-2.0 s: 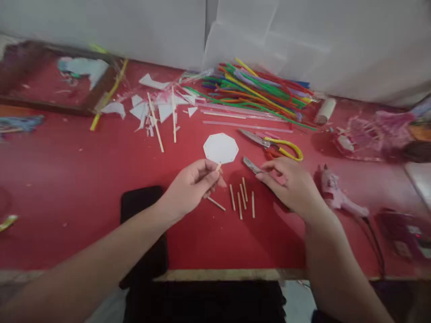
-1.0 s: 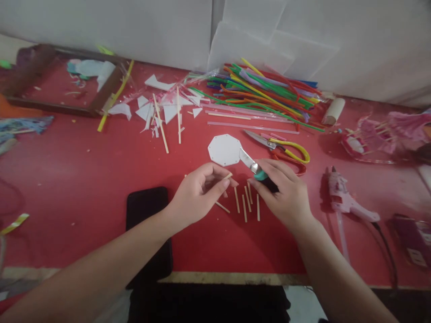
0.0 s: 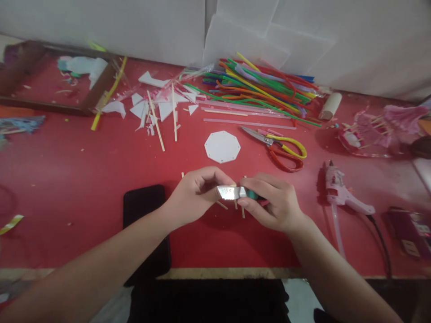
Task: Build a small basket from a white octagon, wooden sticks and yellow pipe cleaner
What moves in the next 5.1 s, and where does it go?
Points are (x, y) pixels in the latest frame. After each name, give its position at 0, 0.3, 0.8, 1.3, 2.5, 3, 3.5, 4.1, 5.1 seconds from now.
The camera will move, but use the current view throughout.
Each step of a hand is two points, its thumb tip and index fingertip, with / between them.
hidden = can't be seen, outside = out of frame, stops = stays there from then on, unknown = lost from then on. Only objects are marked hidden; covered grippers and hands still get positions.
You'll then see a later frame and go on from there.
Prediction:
utility knife with black and teal handle: (253, 193) (251, 194) (251, 196) (264, 180) (250, 199) (273, 176) (270, 179) (250, 191) (247, 195)
short wooden stick: hidden hidden hidden (227, 199) hidden (223, 177) (220, 171) hidden hidden
left hand: (235, 193)/(231, 190) (234, 195)/(231, 190) (234, 193)/(230, 192) (235, 199)/(227, 205) (227, 189)/(231, 195) (225, 177)/(224, 179) (222, 171)/(219, 174) (226, 177)/(226, 191) (224, 194)/(230, 195)
right hand: (239, 200)/(238, 190) (239, 200)/(238, 191) (239, 202)/(236, 192) (253, 180)/(252, 179) (236, 206)/(234, 195) (260, 173)/(258, 175) (255, 176)/(253, 176) (238, 195)/(237, 187) (236, 199)/(234, 189)

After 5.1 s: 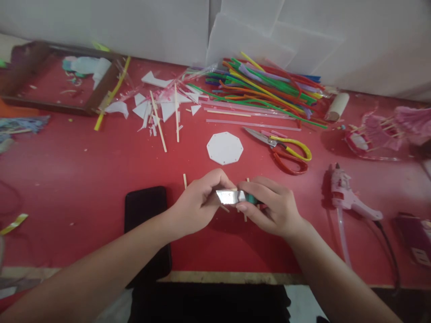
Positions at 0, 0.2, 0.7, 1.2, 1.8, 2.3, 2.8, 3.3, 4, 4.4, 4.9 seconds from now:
utility knife with black and teal handle: (251, 198) (253, 201) (274, 188) (254, 203) (254, 205) (253, 205) (253, 209) (277, 172) (284, 183) stops
short wooden stick: hidden hidden (232, 194) hidden hidden hidden hidden (218, 167) (233, 196) (238, 193) (238, 193)
left hand: (226, 197)/(232, 199) (232, 197)/(232, 201) (230, 193)/(227, 203) (231, 196)/(234, 203) (232, 196)/(235, 203) (232, 197)/(235, 203) (234, 206)/(234, 217) (218, 167)/(219, 173) (242, 194)/(230, 178) (207, 161)/(191, 160) (193, 179)/(195, 172)
right hand: (239, 203)/(237, 192) (239, 208)/(236, 197) (267, 190)/(257, 183) (242, 212)/(240, 198) (242, 214)/(238, 200) (242, 214)/(238, 200) (244, 208)/(242, 199) (265, 168)/(268, 160) (231, 215)/(229, 182) (232, 211)/(239, 180) (232, 209)/(237, 178)

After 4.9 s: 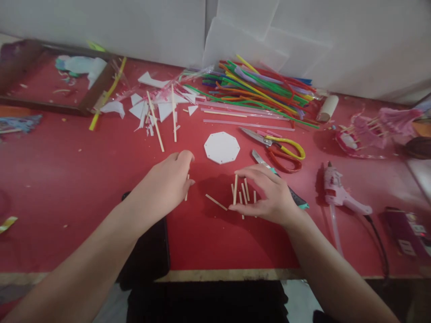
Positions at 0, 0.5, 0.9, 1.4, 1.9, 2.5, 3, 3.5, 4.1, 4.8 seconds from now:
short wooden stick: (235, 190) (233, 193) (232, 199) (232, 200) (234, 206) (247, 186) (259, 186) (256, 180) hidden hidden
short wooden stick: (187, 188) (204, 194) (229, 197) (228, 199) (230, 206) (214, 179) hidden hidden hidden hidden
bunch of short wooden sticks: (244, 196) (244, 196) (244, 196) (244, 196) (244, 196) (244, 196) (244, 196) (244, 196) (246, 193) (240, 180)
left hand: (190, 179)/(192, 172) (207, 188)/(206, 172) (232, 187)/(224, 173) (232, 189)/(223, 177) (233, 195)/(223, 183) (220, 171)/(214, 168) (207, 199)/(213, 194) (213, 193)/(211, 199) (224, 190)/(223, 193) (211, 167)/(209, 158)
right hand: (229, 206)/(235, 176) (226, 214)/(233, 179) (226, 230)/(229, 181) (226, 230)/(228, 181) (224, 232)/(230, 188) (244, 198)/(246, 172) (275, 189)/(268, 175) (265, 188)/(256, 185) (247, 204)/(248, 197) (249, 187)/(244, 184)

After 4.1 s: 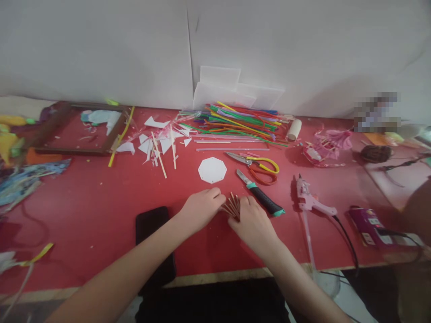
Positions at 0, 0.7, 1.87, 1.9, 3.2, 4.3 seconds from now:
white octagon: (212, 170) (213, 169) (217, 157) stops
bunch of short wooden sticks: (232, 206) (229, 196) (236, 170) stops
left hand: (218, 205)/(217, 208) (206, 187)/(204, 180) (186, 183)/(191, 189) (183, 185)/(188, 192) (176, 162)/(181, 161) (174, 158)/(162, 142)
right hand: (237, 215)/(238, 209) (238, 200)/(234, 198) (230, 210)/(238, 187) (228, 220)/(236, 195) (198, 141)/(173, 151) (199, 151)/(190, 158)

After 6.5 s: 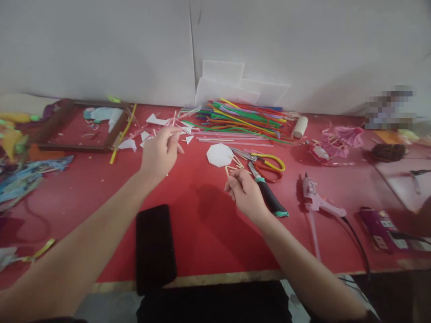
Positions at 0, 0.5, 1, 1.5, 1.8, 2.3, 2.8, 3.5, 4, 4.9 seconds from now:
utility knife with black and teal handle: (267, 191) (263, 186) (255, 180) (194, 169) (193, 168) (195, 169) (214, 150) (213, 153) (203, 169) (201, 170)
short wooden stick: (228, 174) (211, 181) hidden hidden hidden hidden (187, 168) (190, 165) (188, 169) hidden
left hand: (178, 134)/(183, 133) (214, 173)/(215, 174) (196, 166)/(199, 172) (182, 170)/(183, 168) (186, 174)/(186, 169) (185, 174)/(188, 173) (187, 163)/(187, 169) (188, 162)/(188, 168) (188, 172)/(192, 169) (191, 173)/(193, 172)
right hand: (231, 176)/(230, 183) (245, 189)/(248, 182) (254, 191)/(252, 176) (193, 176)/(188, 169) (195, 175)/(190, 168) (197, 175)/(191, 170) (210, 149)/(209, 147) (208, 152)/(207, 150) (199, 176)/(200, 174) (198, 177)/(198, 174)

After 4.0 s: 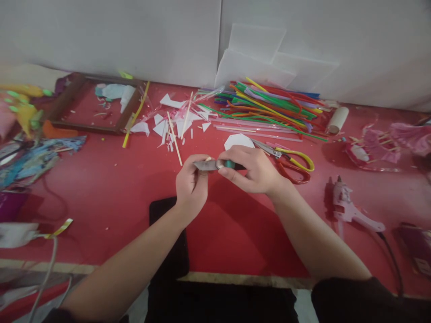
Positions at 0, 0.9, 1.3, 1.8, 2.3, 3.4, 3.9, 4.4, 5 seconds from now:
utility knife with black and teal handle: (229, 164) (228, 165) (227, 166) (249, 134) (262, 145) (311, 173) stops
white octagon: (239, 146) (239, 146) (239, 146) (239, 146) (239, 146) (240, 145) (236, 148) (234, 189) (231, 192)
pink hot glue gun: (348, 208) (348, 208) (348, 208) (348, 208) (348, 208) (350, 207) (403, 193) (307, 194) (295, 208)
short wooden stick: (208, 161) hidden hidden (203, 171) hidden hidden hidden hidden hidden
left hand: (208, 165)/(212, 162) (210, 166)/(213, 165) (209, 168)/(212, 166) (204, 170)/(206, 173) (195, 161)/(200, 174) (241, 162)/(237, 137) (235, 162)/(229, 138) (233, 206)/(224, 176) (227, 187)/(205, 179)
right hand: (220, 171)/(220, 167) (220, 171)/(218, 167) (218, 174)/(217, 169) (228, 132)/(227, 137) (255, 147)/(255, 135) (352, 219)/(348, 203) (360, 188)/(353, 186) (292, 192)/(291, 191) (282, 204)/(277, 198)

